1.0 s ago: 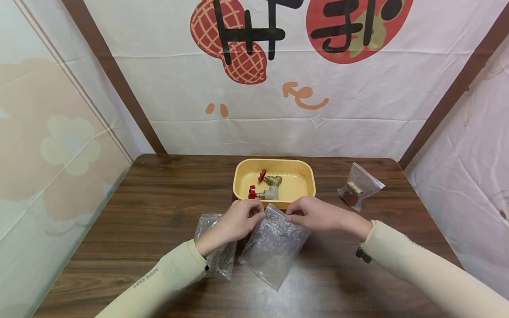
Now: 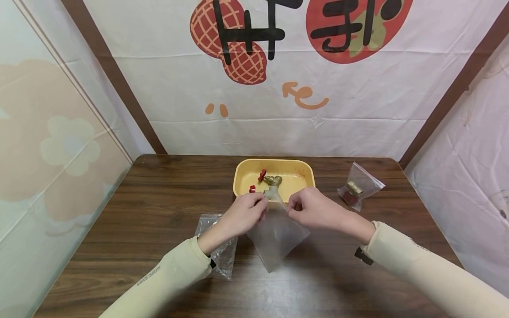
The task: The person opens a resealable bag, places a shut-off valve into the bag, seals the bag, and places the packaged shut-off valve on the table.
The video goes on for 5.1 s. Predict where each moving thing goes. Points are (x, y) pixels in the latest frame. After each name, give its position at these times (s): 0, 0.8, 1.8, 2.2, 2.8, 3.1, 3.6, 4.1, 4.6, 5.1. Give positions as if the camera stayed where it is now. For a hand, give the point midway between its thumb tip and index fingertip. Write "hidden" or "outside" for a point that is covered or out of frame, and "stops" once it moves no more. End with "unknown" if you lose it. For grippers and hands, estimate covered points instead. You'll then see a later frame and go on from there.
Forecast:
left hand: (256, 205) (272, 215) (271, 213) (271, 213) (271, 216) (272, 216) (273, 215) (273, 216) (272, 217) (270, 221)
right hand: (280, 214) (273, 220) (270, 215) (270, 216) (273, 218) (274, 220) (273, 218) (272, 216) (275, 221) (273, 222)

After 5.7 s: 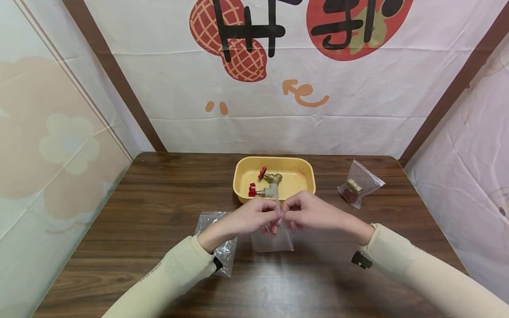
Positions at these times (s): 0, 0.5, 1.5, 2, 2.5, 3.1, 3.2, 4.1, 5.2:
right hand: (274, 219) (274, 221) (274, 217) (275, 218) (273, 216) (272, 214) (272, 213) (271, 212) (282, 212)

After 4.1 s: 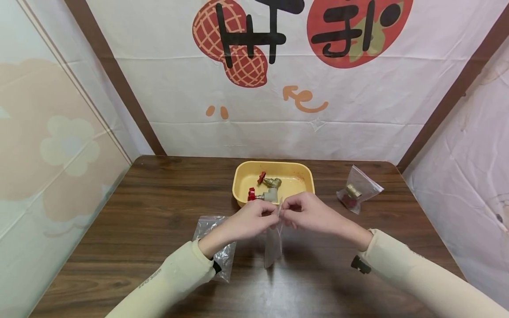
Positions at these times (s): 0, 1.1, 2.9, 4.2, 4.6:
right hand: (271, 217) (282, 216) (280, 227) (286, 227) (280, 226)

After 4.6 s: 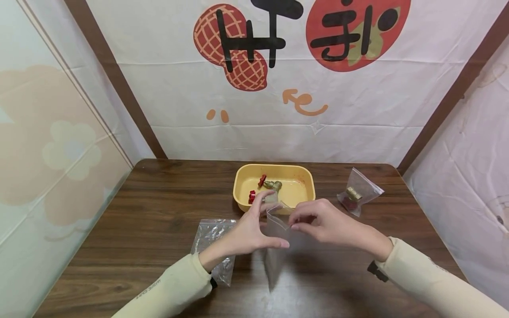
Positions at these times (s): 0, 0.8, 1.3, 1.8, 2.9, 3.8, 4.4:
left hand: (272, 218) (276, 221) (281, 229) (282, 232) (279, 233) (275, 230) (274, 229)
right hand: (281, 228) (278, 235) (280, 232) (274, 241) (275, 197) (265, 193) (260, 195)

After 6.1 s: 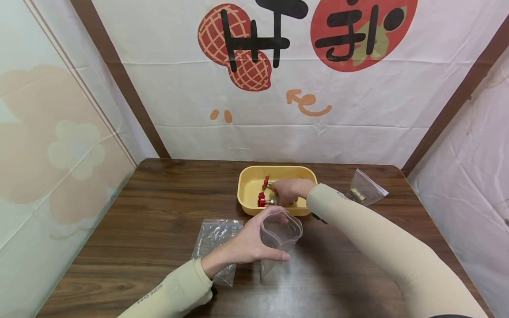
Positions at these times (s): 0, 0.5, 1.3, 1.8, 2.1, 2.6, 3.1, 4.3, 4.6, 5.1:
clear resealable plastic bag: (277, 242) (276, 242) (276, 242) (276, 242) (275, 240) (276, 240) (276, 239) (280, 233) stops
grey shut-off valve with red handwheel: (271, 201) (272, 201) (273, 200) (267, 197) (263, 194) (262, 192) (264, 193) (284, 180) (290, 179) (293, 175)
left hand: (278, 233) (277, 232) (277, 232) (277, 231) (275, 230) (276, 229) (276, 229) (280, 223) (281, 223) (283, 220)
right hand: (270, 201) (270, 202) (269, 202) (263, 200) (259, 196) (255, 190) (255, 190) (277, 177) (281, 175) (287, 170)

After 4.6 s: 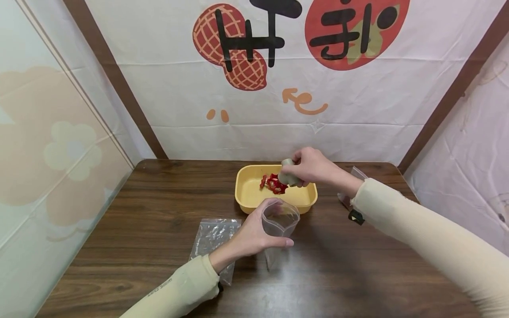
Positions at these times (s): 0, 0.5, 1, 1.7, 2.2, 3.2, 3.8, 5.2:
grey shut-off valve with red handwheel: (285, 178) (289, 173) (292, 177) (295, 195) (293, 201) (289, 209) (288, 211) (285, 216)
left hand: (278, 221) (279, 218) (279, 216) (278, 213) (281, 215) stops
right hand: (277, 173) (283, 169) (288, 172) (287, 188) (286, 194) (280, 205) (279, 209) (278, 209)

